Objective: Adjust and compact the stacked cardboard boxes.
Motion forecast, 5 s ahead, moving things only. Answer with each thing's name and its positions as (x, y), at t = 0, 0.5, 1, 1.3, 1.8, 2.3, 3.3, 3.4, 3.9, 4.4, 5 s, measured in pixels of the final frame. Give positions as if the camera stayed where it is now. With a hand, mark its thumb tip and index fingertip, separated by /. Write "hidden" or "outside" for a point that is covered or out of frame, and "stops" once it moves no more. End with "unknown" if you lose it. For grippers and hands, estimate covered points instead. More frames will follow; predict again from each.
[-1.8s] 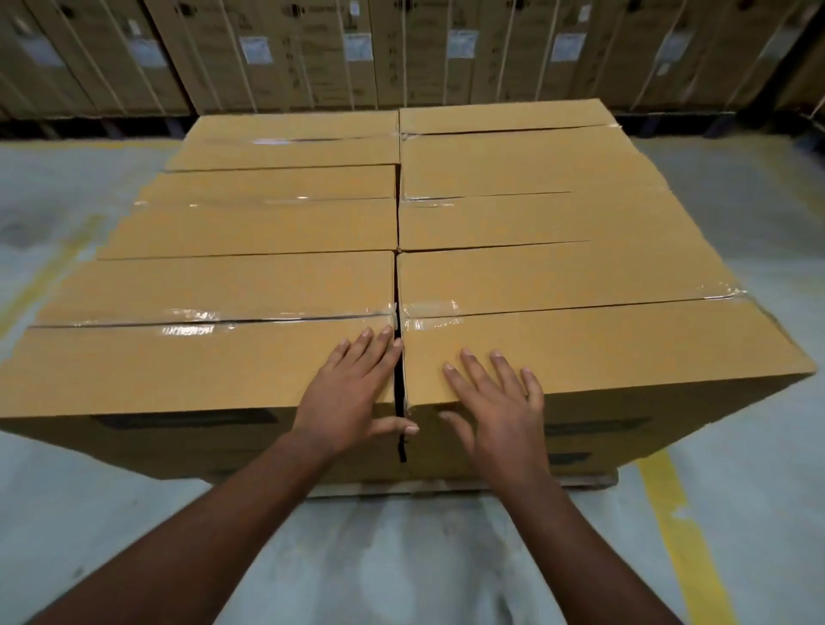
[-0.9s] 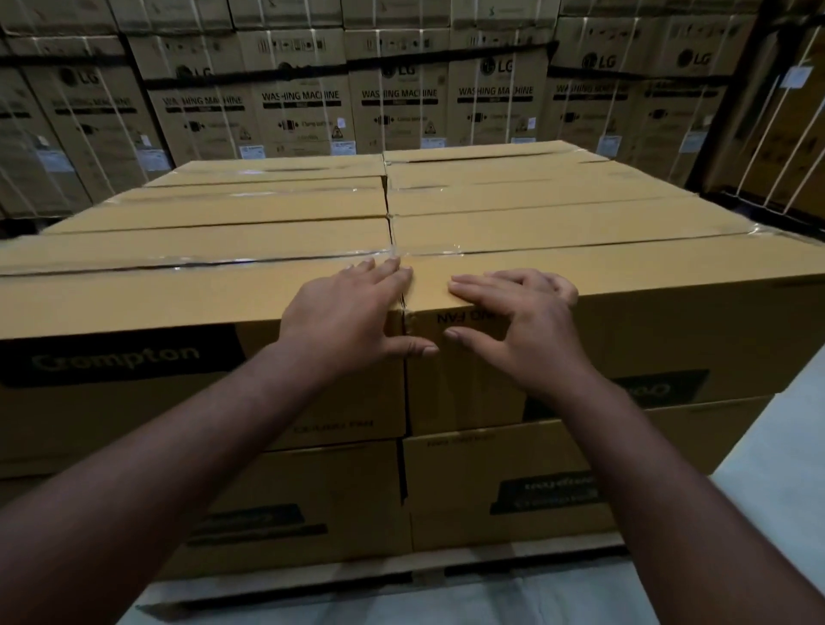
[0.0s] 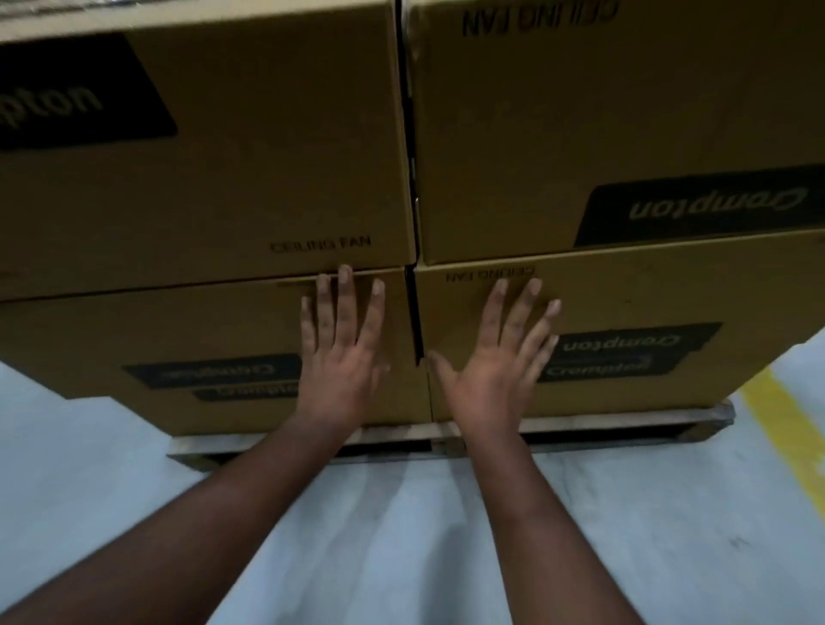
brown Crompton ceiling fan box: (226, 338) (224, 332) (219, 336) (220, 335) (224, 336) (230, 327) (261, 332) (258, 333) (252, 336) stops
left hand: (382, 367)/(367, 281) (380, 356)/(376, 272) (382, 358)/(382, 274) (386, 361)/(390, 279) (390, 365)/(393, 282) (372, 405)/(291, 360) (50, 352)/(66, 379) (39, 353)/(54, 381) (37, 355)/(52, 371) (46, 347)/(58, 364) (111, 355)/(91, 380)
right hand: (432, 352)/(509, 286) (454, 351)/(509, 279) (450, 353)/(508, 278) (447, 341)/(509, 276) (448, 337)/(512, 276) (403, 384)/(448, 362) (319, 388)/(402, 358) (315, 389)/(400, 357) (317, 382)/(404, 355) (322, 377)/(405, 354) (328, 382)/(404, 355)

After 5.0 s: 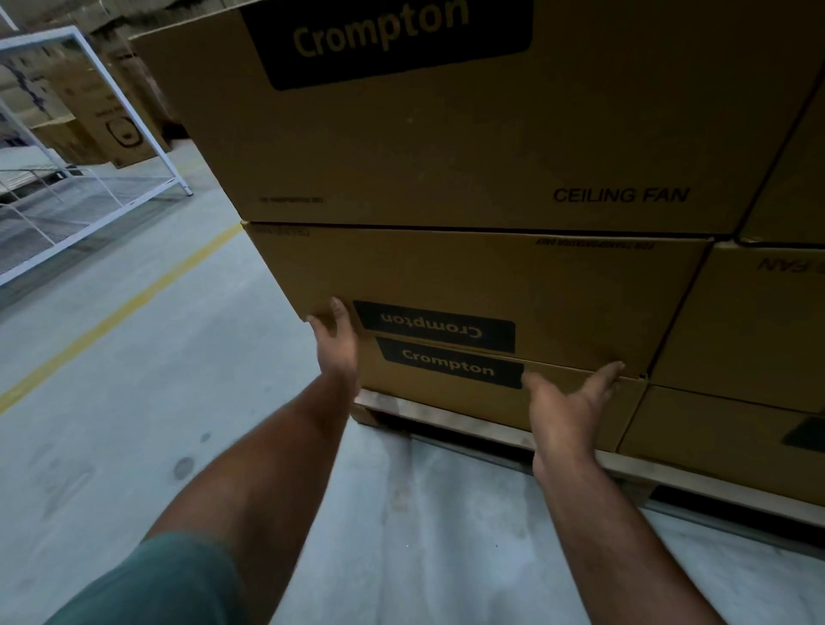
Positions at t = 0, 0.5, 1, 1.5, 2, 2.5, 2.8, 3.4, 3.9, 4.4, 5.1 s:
brown Crompton ceiling fan box: (470, 296) (456, 285) stops
left hand: (337, 297)/(312, 316) (622, 380)/(525, 392) (624, 382)/(524, 391) (573, 454)/(578, 429) (573, 486)/(582, 436) (511, 376)/(526, 316) unknown
right hand: (527, 371)/(622, 362) (628, 429)/(695, 408) (620, 424)/(689, 406) (657, 501)/(679, 437) (607, 466)/(622, 432) (681, 348)/(678, 309) unknown

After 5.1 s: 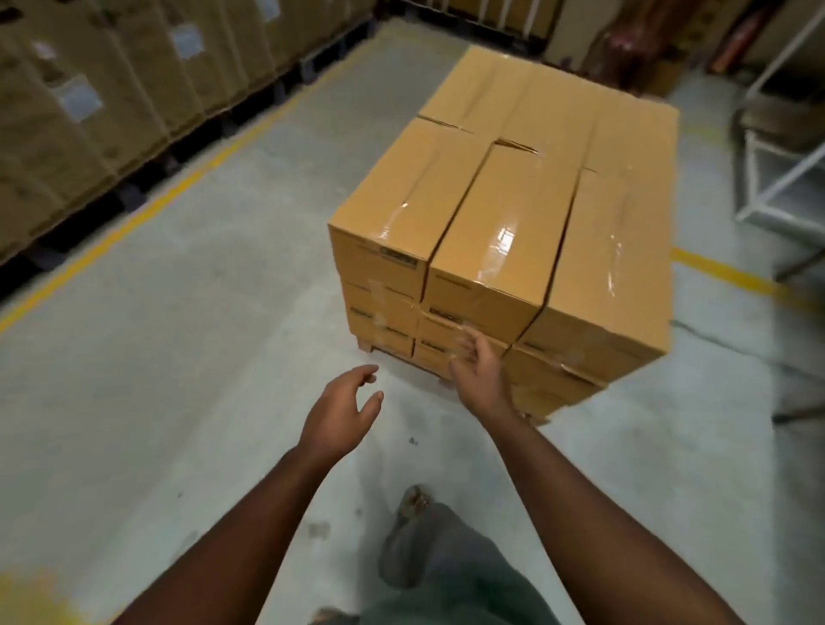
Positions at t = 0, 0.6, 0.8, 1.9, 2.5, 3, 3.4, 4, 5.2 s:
left hand: (380, 392)/(374, 366) (413, 369)/(417, 331) (419, 357)/(424, 325) (420, 375)/(419, 346) (425, 371)/(419, 341) (428, 375)/(418, 343) (400, 363)/(402, 334) (369, 321)/(342, 313) (354, 309)/(352, 302)
right hand: (453, 357)/(466, 327) (435, 369)/(465, 350) (441, 363)/(464, 348) (436, 382)/(458, 367) (457, 370)/(481, 365) (442, 374)/(469, 364) (413, 370)/(421, 345) (407, 364)/(418, 339) (396, 357)/(415, 336)

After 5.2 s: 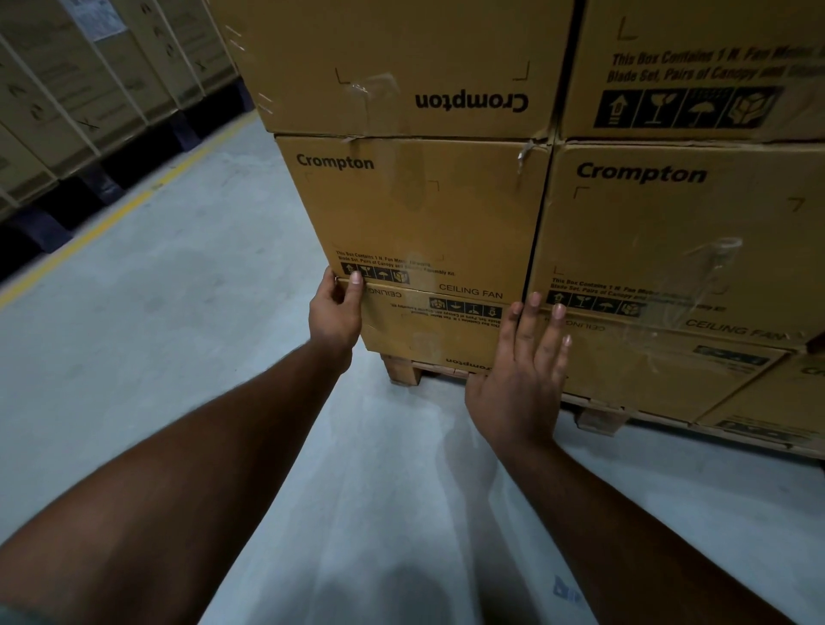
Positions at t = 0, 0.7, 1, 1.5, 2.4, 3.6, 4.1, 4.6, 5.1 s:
left hand: (354, 272)/(349, 261) (488, 320)/(396, 286) (527, 367)/(449, 308) (582, 413)/(516, 335) (585, 429)/(531, 343) (571, 402)/(521, 342) (783, 358)/outside outside outside
right hand: (481, 372)/(524, 304) (567, 394)/(589, 321) (599, 414)/(616, 338) (595, 420)/(641, 350) (641, 407)/(718, 380) (643, 388)/(727, 388) outside outside outside

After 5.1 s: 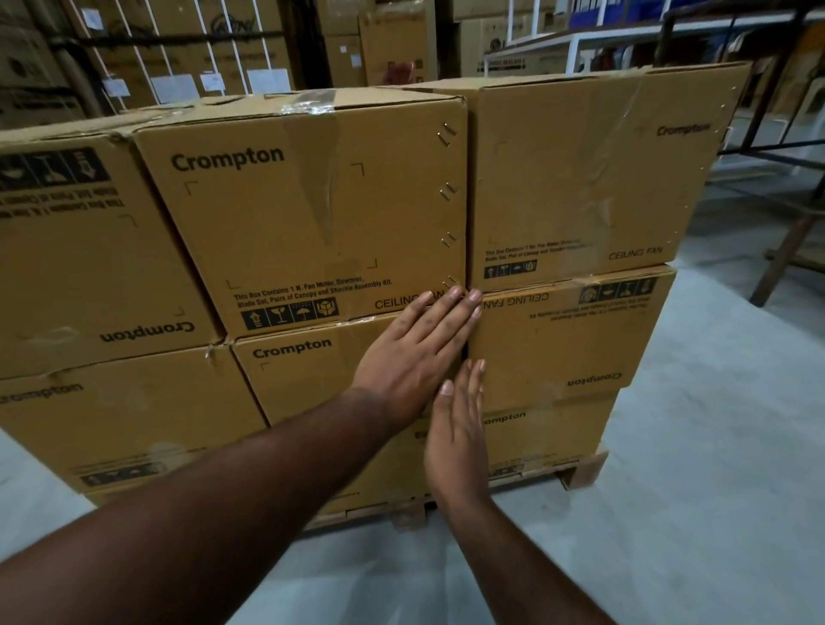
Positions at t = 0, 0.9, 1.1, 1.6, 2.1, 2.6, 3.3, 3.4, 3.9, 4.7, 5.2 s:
brown Crompton ceiling fan box: (586, 174) (586, 174) (586, 174) (586, 174) (586, 174) (575, 180) (569, 182) (570, 183) (573, 185) (517, 118) (517, 118)
left hand: (452, 356)/(471, 298) (463, 353)/(477, 278) (458, 377)/(477, 298) (473, 364)/(486, 302) (466, 375)/(476, 303) (509, 206)/(505, 69) (487, 152)/(499, 36) (488, 147)/(498, 37) (510, 160)/(504, 45) outside unknown
right hand: (445, 382)/(467, 351) (438, 387)/(468, 350) (446, 389)/(479, 343) (471, 366)/(510, 321) (471, 378)/(502, 318) (627, 227)/(690, 211) (632, 228)/(658, 220) (639, 222)/(649, 217) (647, 239)/(637, 228) outside unknown

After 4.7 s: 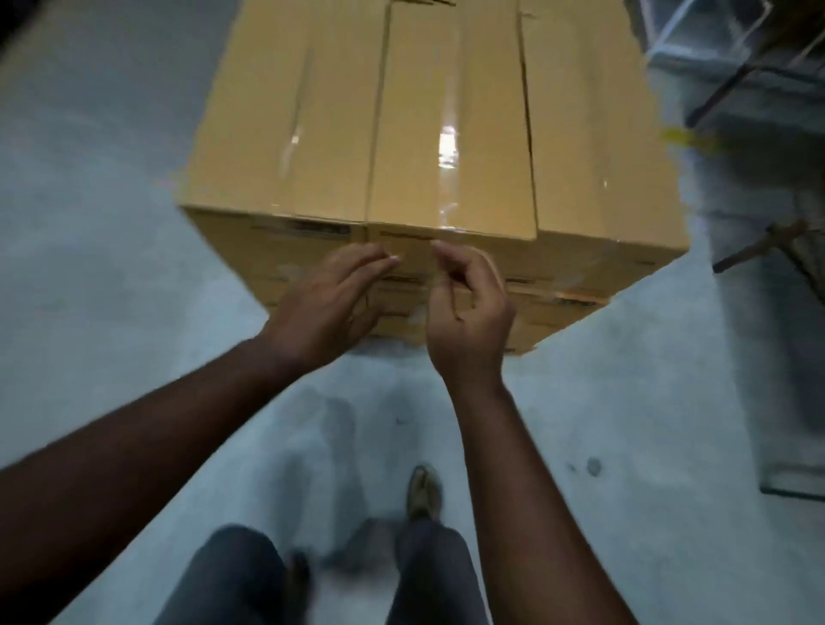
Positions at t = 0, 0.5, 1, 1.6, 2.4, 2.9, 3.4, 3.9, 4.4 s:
left hand: (378, 304)/(387, 254) outside outside outside outside (261, 136)/(283, 118) (284, 143)/(294, 138) (292, 141)/(297, 143) (296, 154)/(304, 148)
right hand: (449, 276)/(439, 248) outside outside outside (175, 12)/(187, 22) (276, 145)/(277, 169) (285, 167)/(303, 193) (290, 169)/(312, 192) (288, 174)/(307, 200)

